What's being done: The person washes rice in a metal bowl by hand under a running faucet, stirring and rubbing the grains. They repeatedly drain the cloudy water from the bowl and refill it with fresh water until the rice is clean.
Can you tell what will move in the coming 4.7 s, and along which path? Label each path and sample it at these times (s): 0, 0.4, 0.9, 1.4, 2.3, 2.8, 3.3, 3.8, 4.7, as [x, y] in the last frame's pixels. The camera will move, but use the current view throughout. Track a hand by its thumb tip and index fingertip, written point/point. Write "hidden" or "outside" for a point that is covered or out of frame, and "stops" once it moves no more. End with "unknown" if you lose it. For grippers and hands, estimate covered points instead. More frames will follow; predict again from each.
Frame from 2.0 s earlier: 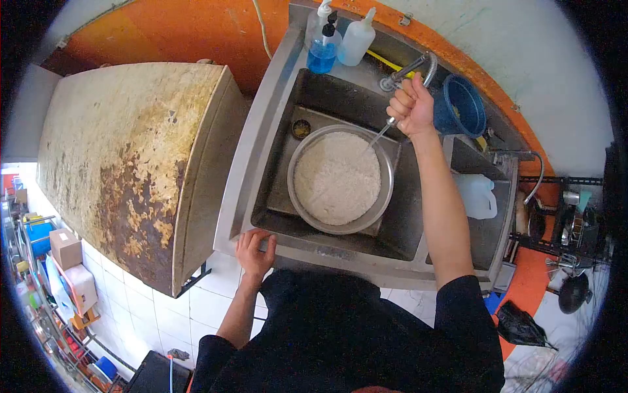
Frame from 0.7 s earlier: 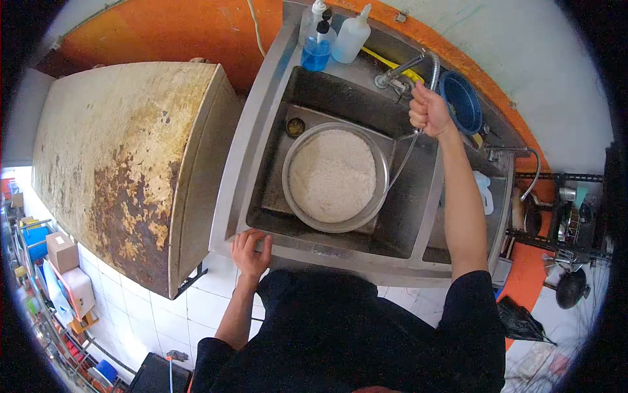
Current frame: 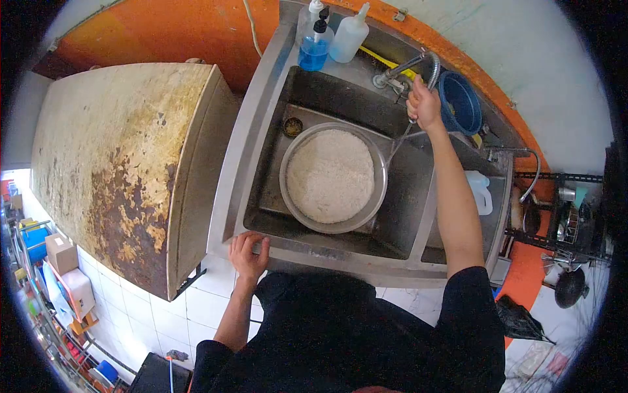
flexible metal faucet hose: [435, 75] [435, 73] [434, 70] [429, 66] [412, 54] [412, 55] [411, 55] [411, 54] [419, 62]
right hand: [418, 75]/[420, 96] [420, 72]/[418, 94] [419, 70]/[416, 90] [412, 64]/[407, 84] [396, 49]/[388, 72] [396, 50]/[386, 72] [395, 49]/[389, 73] [393, 48]/[389, 71] [402, 57]/[400, 80]

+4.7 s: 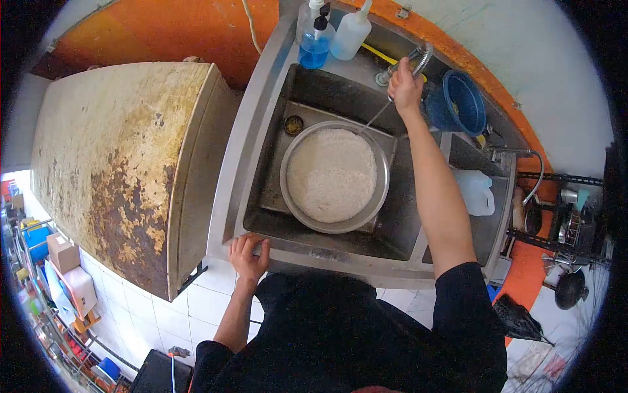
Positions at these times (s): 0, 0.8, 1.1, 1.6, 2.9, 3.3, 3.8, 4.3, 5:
flexible metal faucet hose: [424, 62] [436, 69] [437, 71] [435, 71] [434, 88] stops
white rice: [332, 175] [332, 175] [332, 175] [332, 175] [333, 184] [337, 154] [334, 172] [334, 170] [333, 176]
left hand: [266, 240]/[262, 240] [265, 242]/[261, 241] [265, 243]/[261, 242] [266, 242]/[260, 242] [331, 174]/[326, 175] [345, 173]/[341, 160] [326, 147]/[312, 145] [339, 157]/[336, 160] [329, 189]/[325, 190]
right hand: [406, 56]/[403, 80] [419, 69]/[419, 91] [420, 72]/[423, 97] [418, 74]/[418, 97] [351, 201]/[343, 203] [349, 185]/[351, 170] [362, 174]/[364, 174] [344, 190]/[349, 187] [343, 185]/[348, 177]

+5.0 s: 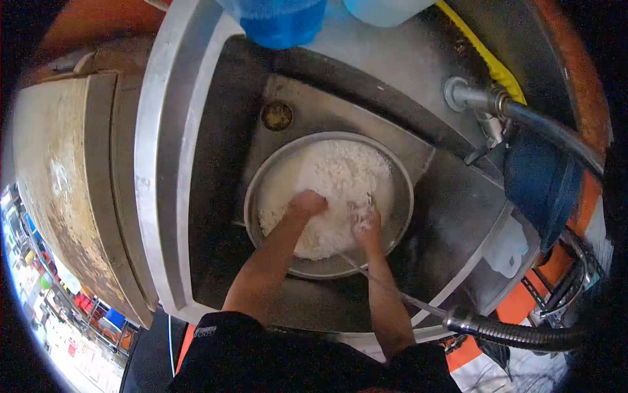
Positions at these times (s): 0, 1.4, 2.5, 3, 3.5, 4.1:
left hand: [324, 209]/[319, 205] [329, 194]/[328, 173] [295, 223]/[307, 211] [317, 207]/[318, 202] [292, 213]/[307, 207] [318, 227]/[324, 214]
right hand: [343, 217]/[354, 201] [319, 230]/[349, 202] [362, 235]/[363, 220] [339, 228]/[333, 218] [361, 238]/[364, 226] [355, 223]/[349, 222]

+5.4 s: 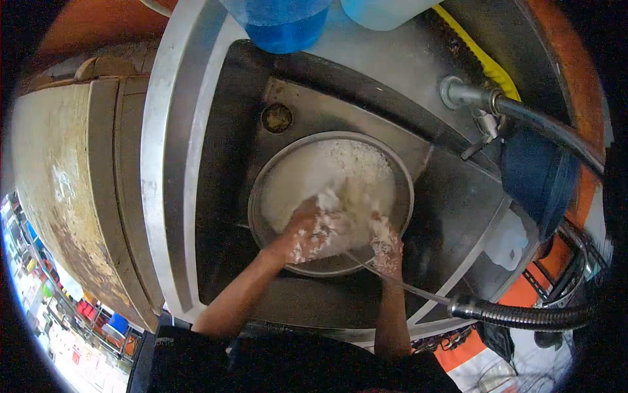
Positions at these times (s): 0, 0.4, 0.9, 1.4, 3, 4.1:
left hand: [328, 231]/[333, 210] [312, 213]/[315, 203] [333, 241]/[336, 216] [310, 170]/[307, 160] [330, 224]/[319, 195] [296, 221]/[301, 209]
right hand: [377, 239]/[374, 226] [352, 217]/[338, 216] [363, 246]/[361, 230] [376, 182]/[378, 179] [357, 209]/[360, 193] [369, 239]/[366, 226]

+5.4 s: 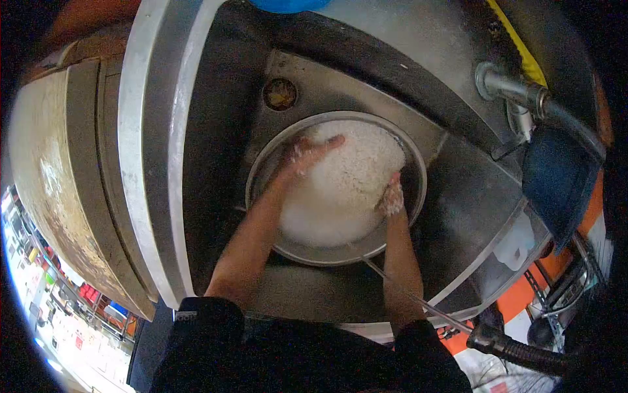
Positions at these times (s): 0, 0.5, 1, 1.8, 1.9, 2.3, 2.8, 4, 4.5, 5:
white rice: [341, 184] [340, 188] [336, 185] [339, 185] [336, 184] [335, 185] [338, 183] [334, 178] [332, 179] [349, 204]
left hand: [337, 148]/[321, 140] [362, 193]/[357, 173] [310, 191]/[300, 178] [337, 242]/[340, 208] [328, 231]/[324, 197] [331, 191]/[328, 177] [333, 217]/[327, 187] [330, 218]/[323, 186] [344, 169]/[335, 155] [326, 198]/[315, 171]
right hand: [388, 175]/[379, 175] [372, 197]/[365, 191] [367, 213]/[365, 206] [382, 222]/[379, 207] [390, 226]/[383, 210] [364, 194]/[352, 196] [386, 230]/[383, 211] [334, 176]/[346, 172] [335, 209]/[345, 196] [382, 228]/[396, 206]

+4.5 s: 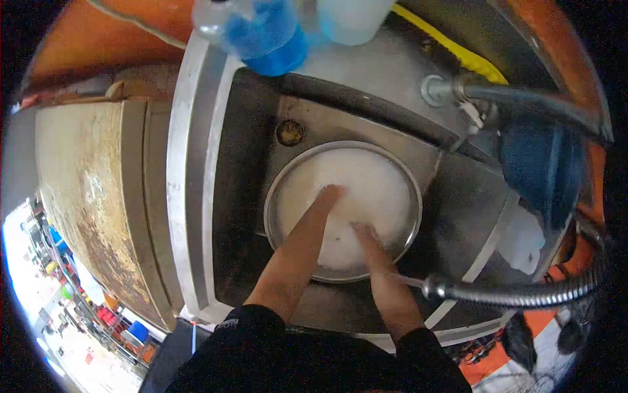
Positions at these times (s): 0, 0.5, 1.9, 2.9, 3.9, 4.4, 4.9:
white rice: [342, 206] [351, 221] [338, 213] [343, 209] [338, 203] [351, 212] [345, 210]
left hand: [352, 197]/[344, 185] [330, 216]/[320, 194] [321, 202]/[323, 204] [328, 181]/[322, 174] [330, 243]/[328, 221] [343, 235]/[341, 212] [340, 198]/[328, 192]
right hand: [346, 233]/[356, 222] [382, 241]/[397, 222] [357, 222]/[354, 214] [365, 202]/[368, 194] [330, 207]/[336, 193] [381, 233]/[382, 229] [353, 217]/[352, 205]

